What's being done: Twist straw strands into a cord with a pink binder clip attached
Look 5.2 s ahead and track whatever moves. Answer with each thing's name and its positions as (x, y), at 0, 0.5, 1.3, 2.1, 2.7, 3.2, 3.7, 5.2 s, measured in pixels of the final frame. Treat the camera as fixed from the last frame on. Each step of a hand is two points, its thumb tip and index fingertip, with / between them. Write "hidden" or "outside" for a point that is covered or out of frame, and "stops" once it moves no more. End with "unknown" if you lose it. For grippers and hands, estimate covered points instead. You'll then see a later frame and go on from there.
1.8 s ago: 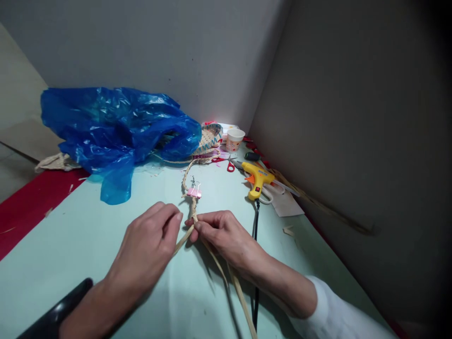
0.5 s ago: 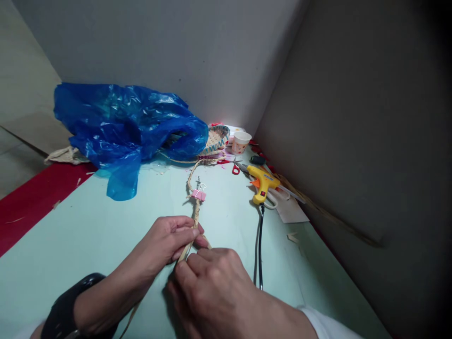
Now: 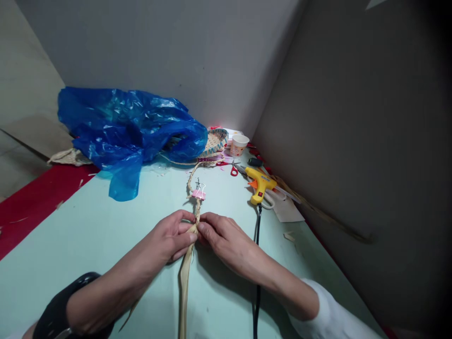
left hand: (205, 232)/(199, 225) (195, 231)/(196, 233) (195, 260)/(206, 266) (207, 226)/(203, 235) (203, 228)/(206, 237) (204, 229)/(196, 225) (195, 229)/(194, 240) (205, 235)/(197, 235)
right hand: (199, 222)/(203, 238) (200, 230)/(209, 250) (198, 226)/(194, 245) (207, 232)/(205, 252) (195, 265)/(193, 272) (200, 227)/(202, 245) (201, 229)/(202, 244) (200, 235)/(191, 244)

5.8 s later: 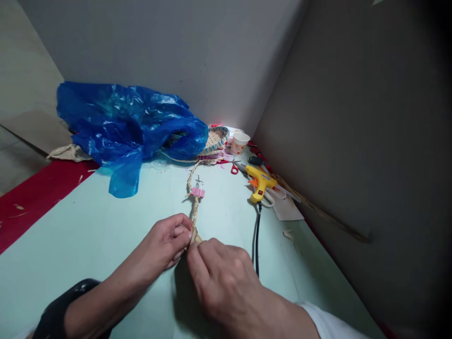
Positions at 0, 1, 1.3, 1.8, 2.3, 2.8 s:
left hand: (200, 230)/(193, 236) (197, 236)/(193, 225) (194, 237)/(191, 233) (190, 234)/(181, 255) (198, 256)/(204, 265) (203, 228)/(198, 236)
right hand: (199, 260)/(190, 261) (197, 231)/(197, 251) (204, 236)/(204, 252) (196, 234)/(202, 256) (195, 235)/(190, 246) (197, 234)/(197, 254)

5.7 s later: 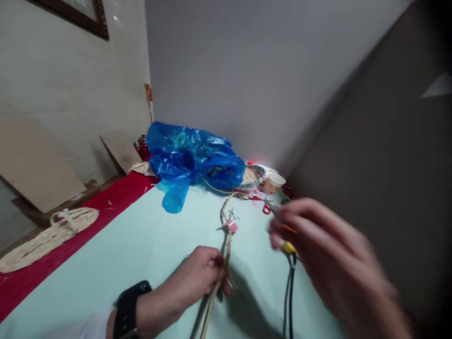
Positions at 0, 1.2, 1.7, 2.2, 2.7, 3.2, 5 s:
twisted straw cord: (228, 249) (228, 234) (222, 226) (233, 221) (235, 215) (236, 219) (234, 235)
pink binder clip: (232, 226) (242, 219) (240, 221) (242, 220) (241, 220) (240, 221) (231, 223)
left hand: (232, 272)/(229, 275) (221, 252)/(210, 258) (214, 239)/(204, 241) (233, 232)/(225, 233) (235, 231)/(227, 232) (233, 233)/(226, 236) unknown

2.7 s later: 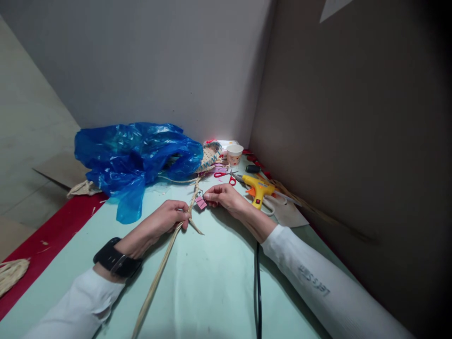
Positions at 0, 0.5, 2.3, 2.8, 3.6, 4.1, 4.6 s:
twisted straw cord: (193, 201) (195, 203) (196, 220) (194, 220) (191, 220) (188, 215) (191, 219)
pink binder clip: (201, 202) (201, 203) (195, 209) stops
long split straw strand: hidden hidden hidden hidden (257, 174) (213, 261) (205, 271)
long straw strand: (314, 211) (314, 211) (314, 211) (314, 211) (263, 180) (218, 263) (209, 273)
right hand: (202, 198)/(206, 201) (202, 198)/(206, 201) (208, 239)/(206, 241) (266, 190)/(259, 188) (275, 199)/(273, 201) (211, 250)/(211, 245) (198, 253)/(207, 249)

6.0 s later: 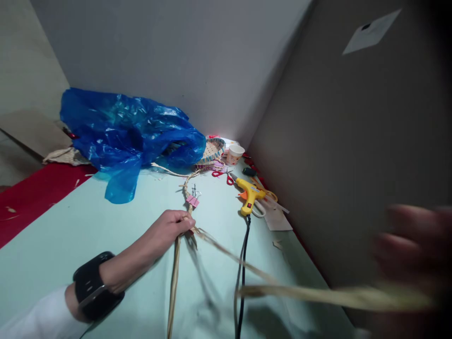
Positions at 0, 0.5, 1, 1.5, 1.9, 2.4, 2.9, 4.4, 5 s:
long split straw strand: (237, 259) (223, 282) (219, 279) (244, 270) (241, 268) (252, 287) (197, 227) (192, 222) (190, 223)
left hand: (199, 221)/(189, 232) (202, 220)/(186, 233) (202, 220)/(188, 233) (199, 221)/(192, 236) (199, 213)/(195, 232) (192, 214)/(189, 207) (194, 216)/(192, 221) (193, 220)/(187, 223) (193, 215)/(187, 220)

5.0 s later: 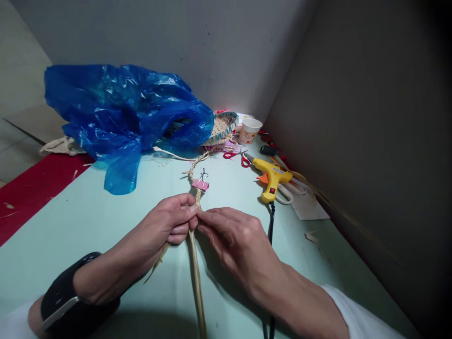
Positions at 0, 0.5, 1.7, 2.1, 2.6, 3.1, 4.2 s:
long split straw strand: (200, 216) (241, 286) (241, 278) (254, 270) (250, 275) (245, 283) (253, 286)
left hand: (202, 206)/(196, 212) (210, 213)/(197, 218) (202, 215)/(197, 216) (205, 216)/(200, 219) (197, 215)/(196, 219) (189, 216)/(186, 217) (198, 241)/(204, 239)
right hand: (203, 226)/(196, 225) (208, 222)/(204, 221) (199, 221)/(207, 221) (204, 226)/(204, 232) (209, 226)/(213, 229) stops

